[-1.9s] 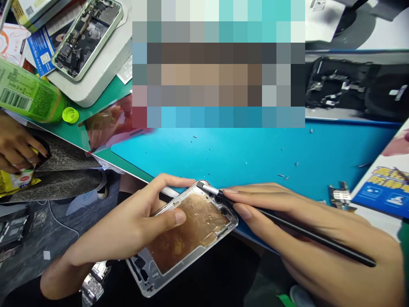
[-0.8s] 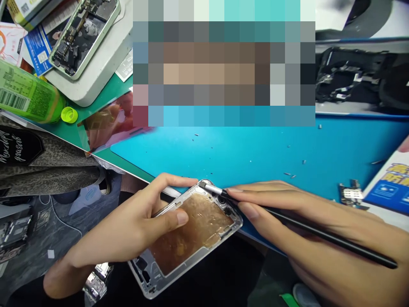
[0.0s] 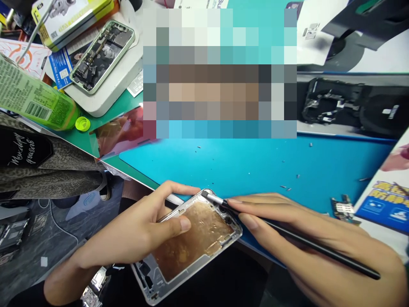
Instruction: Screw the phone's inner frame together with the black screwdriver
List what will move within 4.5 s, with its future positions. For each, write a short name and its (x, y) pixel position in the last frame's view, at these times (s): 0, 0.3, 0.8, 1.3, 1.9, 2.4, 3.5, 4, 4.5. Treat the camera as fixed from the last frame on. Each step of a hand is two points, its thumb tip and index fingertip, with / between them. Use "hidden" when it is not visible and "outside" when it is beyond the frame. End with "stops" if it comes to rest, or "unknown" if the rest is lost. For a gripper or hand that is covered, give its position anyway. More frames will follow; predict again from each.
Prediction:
black pen-shaped tool with silver tip: (288, 233) (287, 232) (290, 233) (285, 233) (291, 230) (296, 232) (302, 244) (296, 243) hidden
right hand: (238, 218)/(230, 212) (239, 218)/(233, 216) (240, 219)/(234, 215) (238, 218)/(231, 215) (240, 212)/(236, 210) (244, 210)/(239, 211) (250, 218)/(246, 218) (253, 219)/(248, 219) unknown

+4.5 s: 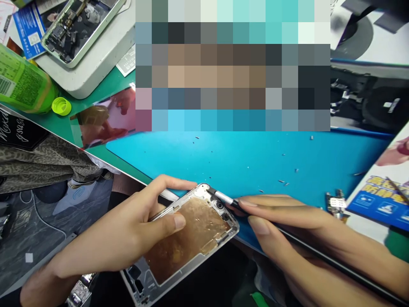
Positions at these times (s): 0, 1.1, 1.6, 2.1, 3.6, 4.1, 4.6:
silver phone frame with copper sheet: (180, 245) (179, 243) (179, 244) (180, 243) (174, 301) outside outside
black pen-shaped tool with silver tip: hidden (294, 236) (296, 240) hidden hidden hidden outside
left hand: (186, 217)/(185, 188) (182, 219)/(184, 188) (185, 218)/(185, 187) (185, 217)/(185, 187) (193, 271)/(188, 216) outside outside

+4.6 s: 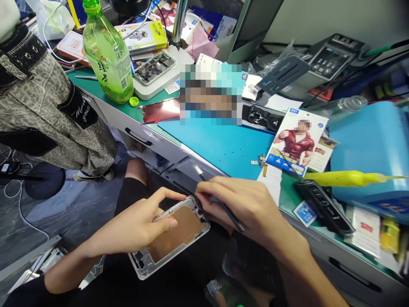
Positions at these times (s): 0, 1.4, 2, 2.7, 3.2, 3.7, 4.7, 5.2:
silver phone frame with copper sheet: (169, 236) (209, 264) (213, 263) (216, 253) (212, 250) (207, 251) (205, 249) (207, 251)
black pen-shaped tool with silver tip: (219, 200) (247, 270) (236, 267) (229, 277) (226, 274) (226, 272) (224, 271) (240, 274)
left hand: (180, 219)/(182, 203) (207, 251)/(186, 209) (208, 254)/(199, 220) (212, 251)/(217, 229) (210, 247)/(214, 229) (205, 246)/(208, 236) (205, 247)/(208, 227) (205, 246)/(204, 235)
right hand: (205, 191)/(203, 196) (220, 254)/(230, 241) (215, 246)/(217, 241) (215, 263)/(214, 257) (209, 257)/(206, 248) (207, 257)/(204, 245) (204, 249)/(204, 241) (229, 268)/(233, 253)

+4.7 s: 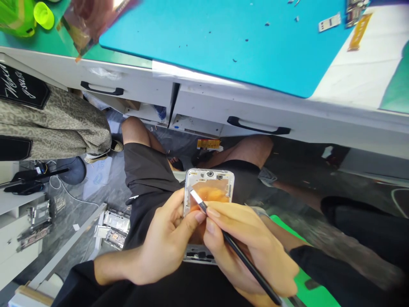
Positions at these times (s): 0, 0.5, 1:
silver phone frame with copper sheet: (207, 217) (212, 217) (190, 125)
black pen-shaped tool with silver tip: (235, 246) (261, 255) hidden
left hand: (208, 215)/(210, 186) (207, 213)/(208, 196) (225, 83)/(209, 79)
right hand: (206, 217)/(202, 212) (244, 240)/(247, 228) unknown

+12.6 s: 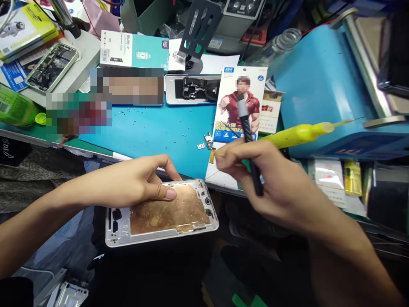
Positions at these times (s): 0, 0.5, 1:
silver phone frame with copper sheet: (161, 213) (152, 222) (148, 226)
black pen-shaped tool with silver tip: (250, 145) (286, 169) (241, 173)
left hand: (184, 196)/(174, 187) (171, 203)/(168, 192) (169, 206)/(165, 192)
right hand: (224, 171)/(219, 172) (242, 179)/(239, 164) (195, 188)/(207, 187)

